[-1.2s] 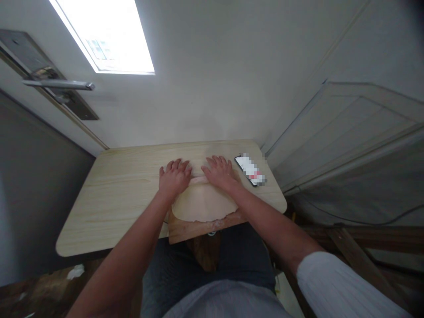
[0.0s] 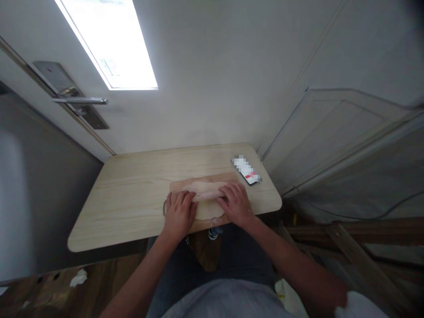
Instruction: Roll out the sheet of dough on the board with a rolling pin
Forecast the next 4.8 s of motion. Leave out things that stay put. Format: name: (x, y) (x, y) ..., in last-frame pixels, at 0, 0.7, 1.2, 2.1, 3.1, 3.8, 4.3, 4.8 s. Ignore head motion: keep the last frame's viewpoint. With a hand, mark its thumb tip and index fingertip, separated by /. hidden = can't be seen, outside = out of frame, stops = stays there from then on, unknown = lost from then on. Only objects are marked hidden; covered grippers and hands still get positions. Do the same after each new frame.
wooden rolling pin: (206, 195) (213, 186) (210, 181) (218, 198) (228, 196) (228, 188) (224, 181) (221, 187)
left hand: (196, 203)/(196, 195) (208, 188)/(204, 175) (205, 173)/(202, 167) (210, 203)/(207, 192) (223, 195)/(221, 182) (224, 177)/(218, 179) (221, 169)/(214, 173) (216, 182)/(212, 178)
right hand: (219, 198)/(219, 191) (220, 180)/(224, 170) (216, 170)/(219, 162) (226, 206)/(230, 191) (238, 194)/(239, 184) (236, 176)/(237, 168) (233, 169)/(233, 162) (229, 183)/(231, 175)

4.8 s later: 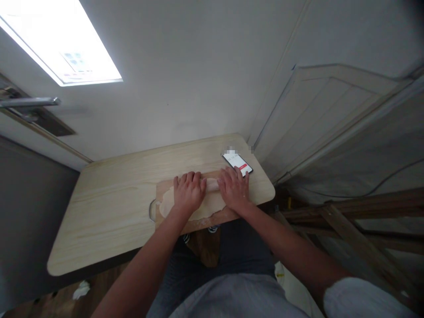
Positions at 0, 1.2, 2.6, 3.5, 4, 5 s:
wooden rolling pin: (212, 185) (208, 176) (200, 192) (195, 180) (195, 179) (195, 195)
left hand: (205, 180)/(201, 176) (203, 164)/(197, 171) (192, 201)/(191, 193) (186, 176)/(182, 166) (185, 175)/(184, 166) (185, 207)/(186, 193)
right hand: (219, 179)/(221, 170) (214, 164)/(214, 158) (211, 196)/(213, 183) (195, 185)/(205, 165) (196, 183)/(204, 165) (209, 214)/(211, 194)

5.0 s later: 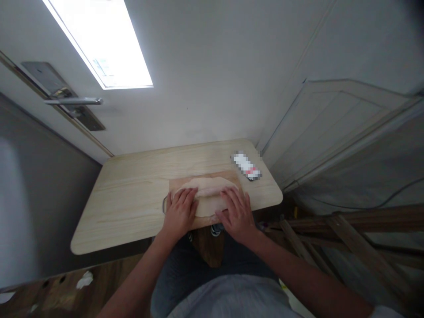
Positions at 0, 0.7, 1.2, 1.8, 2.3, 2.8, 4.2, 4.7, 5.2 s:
wooden rolling pin: (206, 192) (179, 182) (186, 185) (189, 201) (192, 206) (187, 183) (191, 196) (196, 194) (194, 178)
sheet of dough: (206, 197) (206, 197) (206, 197) (206, 197) (206, 197) (206, 197) (206, 197) (203, 199) (200, 184)
wooden cutting board: (207, 200) (207, 200) (207, 200) (207, 200) (207, 200) (207, 200) (207, 200) (205, 203) (202, 188)
left hand: (196, 202)/(197, 189) (174, 182)/(175, 179) (180, 180)/(180, 172) (183, 194)/(182, 182) (185, 204)/(184, 189) (182, 173)/(181, 165) (184, 191)/(182, 183) (186, 182)/(186, 181) (184, 170)/(182, 169)
right hand: (218, 210)/(220, 192) (185, 177)/(189, 169) (187, 187)/(192, 174) (190, 209)/(196, 187) (193, 228)/(198, 202) (188, 183)/(194, 170) (198, 201)/(198, 195) (200, 197)/(206, 189) (200, 177)/(207, 176)

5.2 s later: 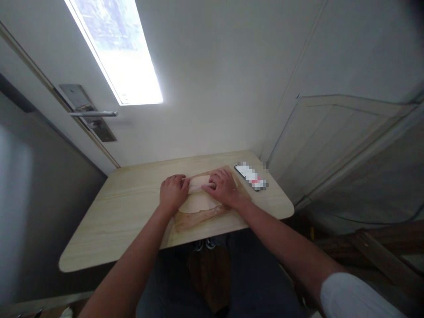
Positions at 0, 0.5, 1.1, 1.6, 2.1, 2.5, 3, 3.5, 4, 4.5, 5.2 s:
wooden rolling pin: (197, 188) (195, 184) (196, 190) (197, 194) (198, 200) (199, 204) (200, 206) (201, 209) (202, 215) (199, 211) (198, 196)
left hand: (187, 180)/(185, 179) (186, 180)/(184, 176) (188, 182)/(187, 178) (188, 188)/(187, 181) (190, 196)/(189, 186) (190, 204)/(188, 191) (191, 211)/(189, 197) (192, 218)/(189, 202) (189, 229)/(189, 214) (185, 218)/(187, 208) (188, 190)/(186, 181)
right hand: (203, 187)/(210, 186) (198, 178)/(202, 169) (200, 180)/(205, 171) (202, 186)/(208, 174) (205, 193)/(209, 180) (207, 200)/(211, 185) (204, 213)/(213, 189) (202, 225)/(215, 197) (210, 231)/(216, 208) (210, 214)/(212, 207) (206, 188)/(209, 181)

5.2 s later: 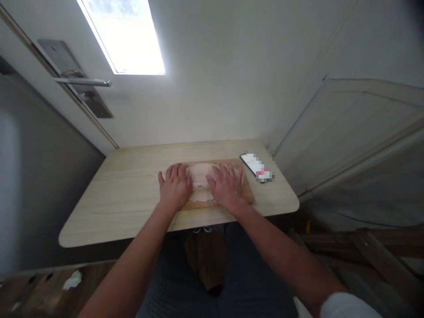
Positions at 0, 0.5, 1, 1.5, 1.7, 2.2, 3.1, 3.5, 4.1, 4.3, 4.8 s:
wooden rolling pin: (200, 183) (198, 173) (197, 167) (198, 166) (199, 169) (201, 169) (198, 165) (197, 163) (198, 165) (199, 166) (202, 180)
left hand: (190, 176)/(188, 166) (189, 162)/(187, 163) (189, 155)/(186, 158) (190, 150)/(186, 158) (192, 161)/(189, 161) (191, 166)/(189, 164) (187, 155)/(185, 161) (188, 150)/(183, 158) (188, 155)/(186, 155) (189, 158)/(187, 158) (193, 171)/(191, 164)
right hand: (208, 175)/(213, 168) (202, 161)/(210, 161) (199, 150)/(212, 157) (201, 149)/(212, 157) (203, 152)/(213, 157) (208, 161)/(215, 163) (206, 153)/(212, 157) (205, 152)/(211, 155) (207, 152)/(212, 153) (208, 155)/(212, 156) (209, 168)/(217, 159)

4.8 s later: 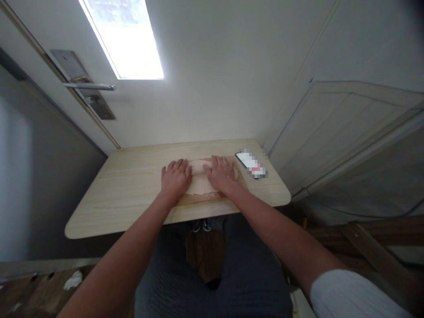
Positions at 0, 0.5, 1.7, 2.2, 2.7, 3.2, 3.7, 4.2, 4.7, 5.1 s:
wooden rolling pin: (199, 177) (203, 183) (195, 161) (196, 175) (191, 176) (189, 166) (191, 164) (192, 166) (192, 170) (191, 176)
left hand: (190, 167)/(189, 161) (194, 201)/(190, 183) (189, 153)/(188, 149) (193, 178)/(190, 168) (183, 183)/(183, 177) (183, 158)/(182, 156) (185, 160)/(185, 160) (187, 160)/(185, 155) (185, 165)/(184, 158) (186, 170)/(185, 163)
right hand: (206, 165)/(213, 157) (212, 197)/(219, 180) (199, 151)/(204, 148) (201, 180)/(208, 167) (198, 174)/(202, 173) (194, 166)/(194, 156) (192, 157)/(198, 152) (192, 159)/(198, 153) (195, 164)/(199, 156) (195, 171)/(201, 160)

